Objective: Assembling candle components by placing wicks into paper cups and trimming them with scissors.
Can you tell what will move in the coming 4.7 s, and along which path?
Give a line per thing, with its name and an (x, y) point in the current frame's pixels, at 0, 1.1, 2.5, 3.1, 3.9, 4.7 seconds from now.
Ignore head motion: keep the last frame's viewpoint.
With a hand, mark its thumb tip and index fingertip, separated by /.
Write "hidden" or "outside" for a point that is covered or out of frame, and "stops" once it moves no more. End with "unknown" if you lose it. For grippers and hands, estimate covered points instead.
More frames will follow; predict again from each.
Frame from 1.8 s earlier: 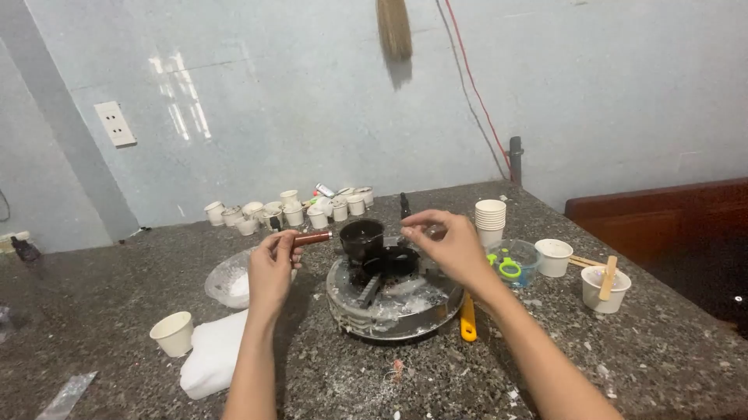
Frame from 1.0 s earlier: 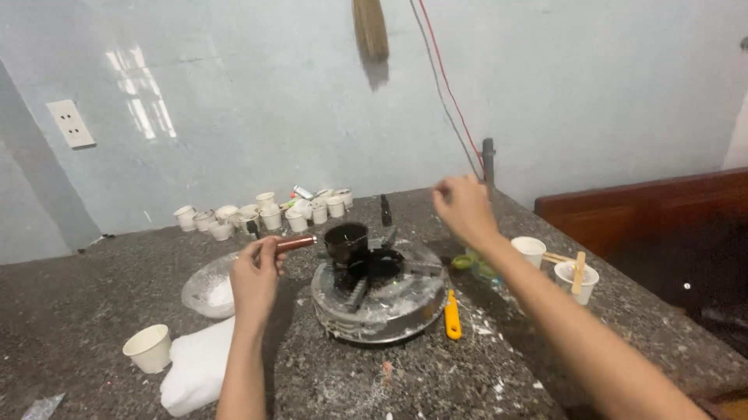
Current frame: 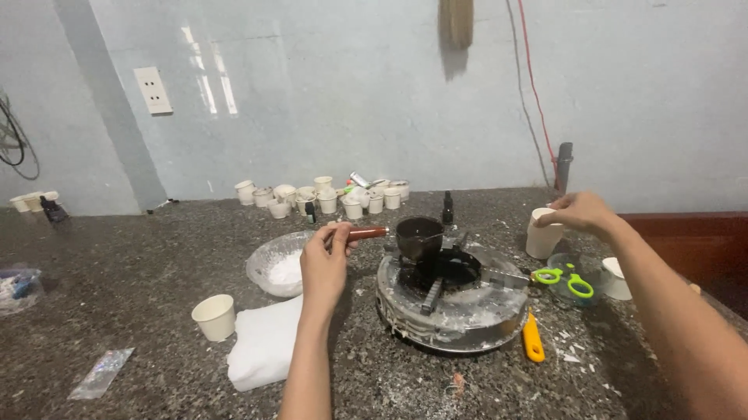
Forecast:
small black saucepan with wooden handle: (415, 237) (415, 238) (440, 254) (417, 238) (387, 377) (392, 370)
white paper cup: (543, 223) (550, 184) (485, 407) stops
thin metal spoon: hidden hidden hidden (445, 231) (422, 364) (427, 359)
left hand: (345, 226)/(350, 228) (346, 229)/(353, 227) (370, 237)/(379, 239) (337, 232)/(347, 231) (302, 415)/(310, 397) (278, 276)/(274, 271)
right hand: (532, 223)/(550, 213) (537, 181)/(557, 166) (571, 349)/(554, 315) (585, 367)/(568, 335) (568, 263)/(568, 238) (532, 240)/(529, 227)

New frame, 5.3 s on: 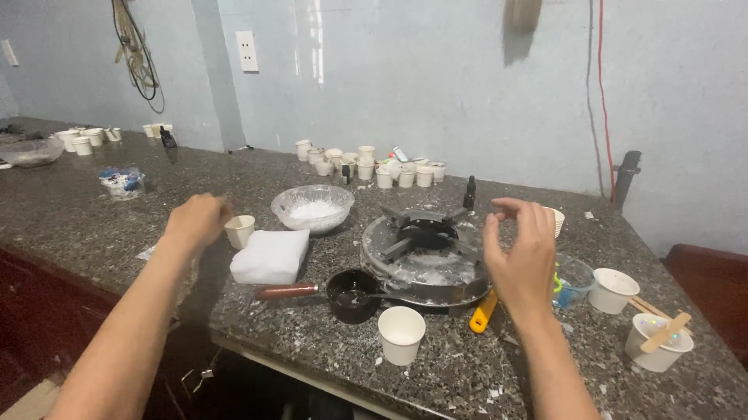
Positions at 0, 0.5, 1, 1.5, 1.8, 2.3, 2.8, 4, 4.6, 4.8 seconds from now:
cream paper cup: (241, 231) (245, 232) (253, 225) (257, 226) (262, 223) stops
short white candle wick: hidden hidden hidden hidden hidden hidden (280, 187) hidden (463, 176) (448, 201)
left hand: (223, 216)/(224, 215) (249, 221)/(241, 222) (267, 216)/(252, 233) (271, 225)/(260, 233) (263, 216)/(254, 220) (268, 217)/(268, 214) (273, 180)/(270, 179) (296, 218)/(296, 215) (441, 170)/(443, 175) (429, 188)/(433, 191)
right hand: (494, 218)/(492, 208) (494, 221)/(494, 209) (498, 219)/(496, 209) (498, 217)/(495, 209) (501, 216)/(496, 209) (498, 219)/(493, 210) (498, 218)/(494, 210) (497, 220)/(496, 212) (500, 225)/(499, 216) (509, 222)/(506, 213)

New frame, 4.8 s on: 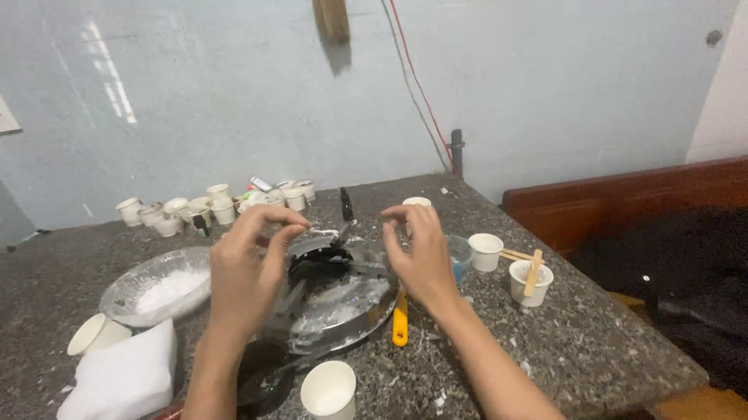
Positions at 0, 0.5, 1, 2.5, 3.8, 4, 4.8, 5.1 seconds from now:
short white candle wick: (324, 231) (303, 235) (291, 230) hidden hidden hidden hidden hidden
flat wooden stick: (518, 254) (518, 254) (518, 254) (321, 206) (301, 225) (298, 225) stops
left hand: (299, 224)/(305, 225) (288, 216)/(286, 218) (273, 214)/(271, 215) (272, 219)/(275, 218) (306, 242)/(302, 205) (308, 246)/(305, 208) (303, 244)/(298, 211) (302, 244)/(300, 222)
right hand: (386, 227)/(381, 219) (567, 215)/(563, 206) (536, 256)/(537, 257) (364, 231)/(360, 228) (338, 252)/(341, 246) (337, 250)/(339, 245) (333, 257)/(331, 249) (334, 260)/(334, 252)

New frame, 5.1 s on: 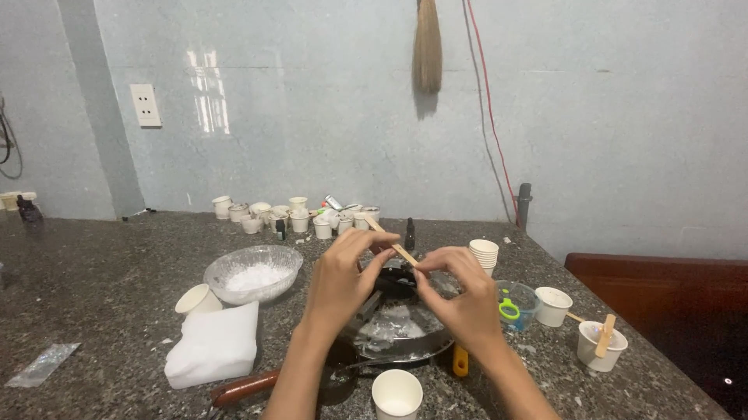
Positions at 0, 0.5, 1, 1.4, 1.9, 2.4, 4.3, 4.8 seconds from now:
short white candle wick: hidden hidden hidden (404, 278) (392, 260) (392, 261) (390, 396) hidden
flat wooden stick: (394, 243) (397, 249) (400, 251) (402, 255) (402, 251) (401, 249) (390, 399) (390, 399)
left hand: (393, 258)/(396, 239) (399, 271)/(406, 254) (401, 274)/(408, 256) (398, 270)/(405, 257) (384, 249)/(389, 246) (385, 247)/(389, 243) unknown
right hand: (417, 278)/(420, 270) (418, 273)/(417, 261) (420, 272)/(422, 265) (424, 267)/(423, 256) (424, 266)/(421, 259) (425, 264)/(420, 256) outside/(478, 403) outside

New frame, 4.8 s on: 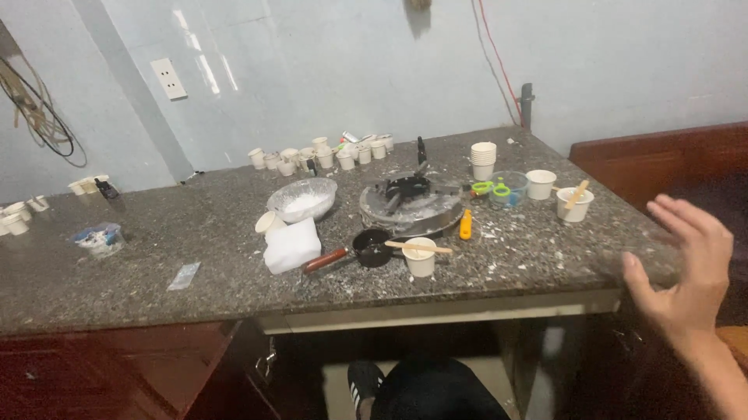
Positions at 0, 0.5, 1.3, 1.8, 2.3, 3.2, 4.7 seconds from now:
right hand: (629, 252)/(651, 208) (747, 267)/outside (700, 296)/(687, 235) (657, 322)/(619, 281) (594, 284)/(626, 215) (542, 199)/(613, 158) (500, 209)/(509, 167)

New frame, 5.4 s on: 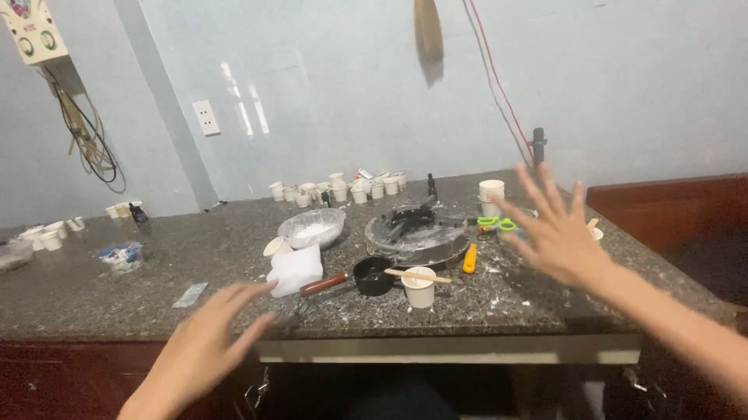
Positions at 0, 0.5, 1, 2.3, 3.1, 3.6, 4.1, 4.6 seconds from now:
small black saucepan with wooden handle: (369, 276) (369, 276) (370, 276) (349, 277) (347, 280) (348, 281) (346, 265) (364, 257)
thin metal spoon: hidden hidden hidden (365, 267) (361, 270) (363, 270) (361, 257) (389, 246)
left hand: (272, 324)/(275, 287) (335, 289)/(326, 270) (337, 288)/(327, 291) (315, 304)/(305, 300) (315, 295)/(316, 313) (314, 295)/(322, 321) (311, 282)/(313, 309) (329, 274)/(331, 299)
right hand: (499, 234)/(491, 190) (492, 290)/(472, 247) (534, 338)/(523, 287) (404, 287)/(423, 261) (398, 298)/(418, 271) (407, 263)/(411, 243) (395, 234)/(402, 236) (413, 236)/(419, 241)

